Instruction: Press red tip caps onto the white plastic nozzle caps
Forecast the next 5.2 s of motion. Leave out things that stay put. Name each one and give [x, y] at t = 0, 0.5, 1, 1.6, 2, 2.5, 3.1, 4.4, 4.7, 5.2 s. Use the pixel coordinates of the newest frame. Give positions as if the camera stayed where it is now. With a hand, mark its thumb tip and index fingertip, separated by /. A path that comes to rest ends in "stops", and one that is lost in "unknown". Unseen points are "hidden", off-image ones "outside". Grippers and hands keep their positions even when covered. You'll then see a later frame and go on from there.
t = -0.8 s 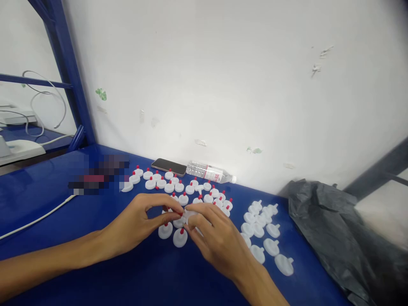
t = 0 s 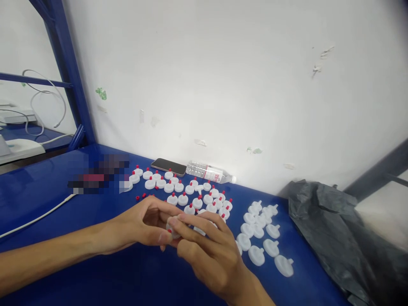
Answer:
white nozzle cap: [175, 227] [173, 226] [232, 182] [230, 196] stops
white nozzle cap: hidden hidden hidden hidden [252, 208] [252, 201] [191, 216] [185, 217] [181, 218] [182, 221]
red tip cap: [170, 230] [170, 228] [238, 178] [232, 191] stops
red tip cap: hidden hidden hidden hidden hidden [163, 189] [180, 220] [175, 212] [174, 214] hidden
left hand: [173, 245]/[193, 228] [177, 241]/[193, 231] [164, 183]/[161, 195] [154, 195]/[151, 199] [157, 194]/[156, 198] [167, 192]/[167, 191] [170, 221]/[182, 218] [173, 215]/[182, 209] [167, 219]/[178, 214] [165, 227]/[184, 228]
right hand: [185, 248]/[175, 252] [176, 246]/[168, 249] [237, 189]/[230, 179] [252, 190]/[248, 193] [254, 200]/[252, 198] [253, 198]/[250, 191] [190, 223]/[186, 210] [189, 225]/[180, 200] [180, 237]/[177, 203] [177, 241]/[175, 212]

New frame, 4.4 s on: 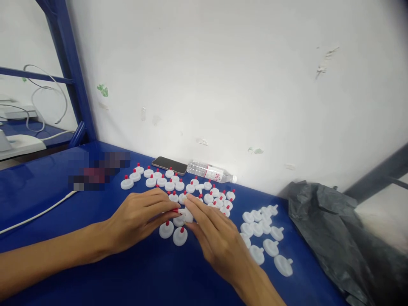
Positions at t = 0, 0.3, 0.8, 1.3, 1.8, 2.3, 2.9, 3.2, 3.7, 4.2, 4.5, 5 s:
white nozzle cap: [186, 215] [183, 217] [184, 219] [205, 199] [240, 184] [244, 202] [238, 204] stops
white nozzle cap: hidden hidden hidden hidden hidden hidden hidden [252, 211] [250, 210] [249, 187] [209, 201] [189, 224]
red tip cap: [176, 210] [176, 212] hidden hidden hidden [248, 197] [241, 199] stops
left hand: [174, 213]/[184, 208] [169, 217]/[180, 212] [166, 225]/[185, 226] [165, 206]/[183, 201] [164, 201]/[167, 195] [160, 200]/[163, 201] [146, 200]/[161, 197] [139, 204]/[163, 200] [141, 204]/[164, 202] [156, 195]/[175, 193] [167, 203]/[182, 201] [167, 234]/[183, 245]
right hand: [190, 224]/[182, 198] [181, 235]/[179, 201] [179, 239]/[177, 210] [198, 215]/[205, 200] [240, 184]/[240, 184] [246, 193]/[244, 195] [259, 198]/[260, 203] [249, 199]/[253, 207] [249, 208]/[250, 208] [246, 190]/[246, 183] [209, 207]/[206, 190] [184, 228]/[183, 216]

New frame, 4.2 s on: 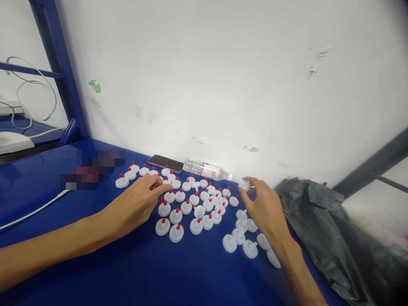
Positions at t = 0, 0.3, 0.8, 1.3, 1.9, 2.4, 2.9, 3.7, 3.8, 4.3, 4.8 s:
white nozzle cap: [245, 184] [205, 199] [185, 221] [189, 221] [189, 223] [187, 219] [187, 223] [183, 221] [182, 221] [182, 214] [249, 192]
red tip cap: hidden hidden [179, 226] [177, 226] [179, 226] [175, 214] [174, 217] hidden hidden hidden [250, 186]
left hand: [152, 193]/[171, 191] [163, 201]/[178, 199] [164, 232]/[180, 241] [158, 222]/[178, 230] [161, 223]/[182, 229] [168, 218]/[181, 212] [167, 217]/[176, 220] [164, 220]/[175, 226] [164, 220]/[174, 228] [168, 217]/[175, 221] [156, 187]/[156, 186]
right hand: [241, 188]/[242, 180] [205, 204]/[203, 188] [180, 226]/[180, 213] [183, 225]/[182, 213] [181, 226]/[181, 217] [180, 227]/[183, 214] [178, 229]/[182, 218] [182, 232]/[173, 228] [181, 232]/[173, 227] [182, 222]/[180, 211] [249, 188]/[250, 188]

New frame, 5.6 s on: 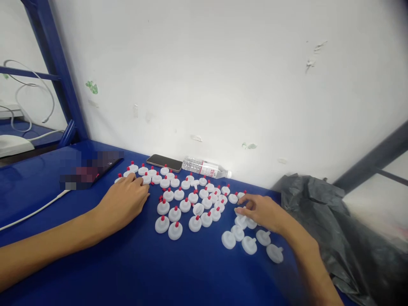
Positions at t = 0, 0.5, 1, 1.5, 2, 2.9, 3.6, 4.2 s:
white nozzle cap: [240, 212] [239, 211] [236, 193] [214, 194] [207, 196] [184, 216] [186, 215] [184, 220]
red tip cap: hidden hidden hidden hidden hidden hidden [173, 214] [170, 224]
right hand: [237, 207]/[239, 206] [236, 209]/[239, 209] [236, 193]/[234, 189] [214, 196]/[214, 192] [207, 202]/[207, 191] [178, 225]/[182, 208] [178, 225]/[181, 205] [174, 232]/[176, 215]

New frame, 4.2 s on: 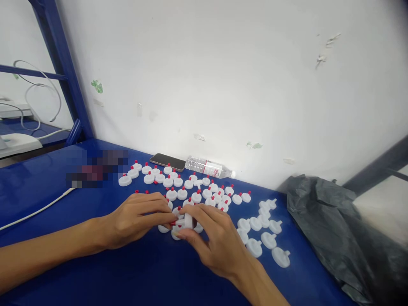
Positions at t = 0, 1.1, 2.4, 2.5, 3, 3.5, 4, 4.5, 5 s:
white nozzle cap: [187, 220] [186, 230] [221, 185] [229, 182] [232, 195] [234, 207] stops
white nozzle cap: hidden hidden hidden hidden hidden hidden [268, 203] [268, 201] [263, 185]
red tip cap: [173, 223] hidden hidden hidden hidden [238, 202] stops
left hand: [163, 219]/[179, 220] [158, 227]/[178, 235] [158, 183]/[152, 186] [157, 184]/[151, 185] [151, 191]/[147, 192] [151, 191]/[156, 189] [152, 189]/[164, 187] [151, 190]/[164, 190] [162, 190]/[171, 192]
right hand: [177, 232]/[179, 214] [174, 247]/[176, 225] [223, 196]/[212, 183] [232, 194]/[221, 181] [240, 193]/[242, 195] [256, 193]/[258, 199] [269, 199]/[274, 197] [268, 202]/[267, 201] [261, 183]/[261, 183]

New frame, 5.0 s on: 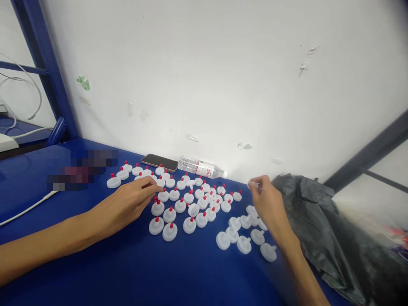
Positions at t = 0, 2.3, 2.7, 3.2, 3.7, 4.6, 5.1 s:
white nozzle cap: [253, 184] [166, 232] [162, 234] [164, 229] [207, 206] [236, 207] [236, 207]
left hand: [154, 192]/[162, 193] [161, 253]/[176, 218] [160, 255]/[175, 233] [164, 249]/[174, 231] [156, 198]/[150, 207] [143, 197]/[136, 204] [143, 200]/[138, 204]
right hand: [251, 183]/[251, 182] [170, 239]/[164, 243] [171, 237]/[160, 242] [170, 236]/[162, 240] [210, 199]/[209, 200] [251, 190]/[253, 197] [258, 207]/[258, 207]

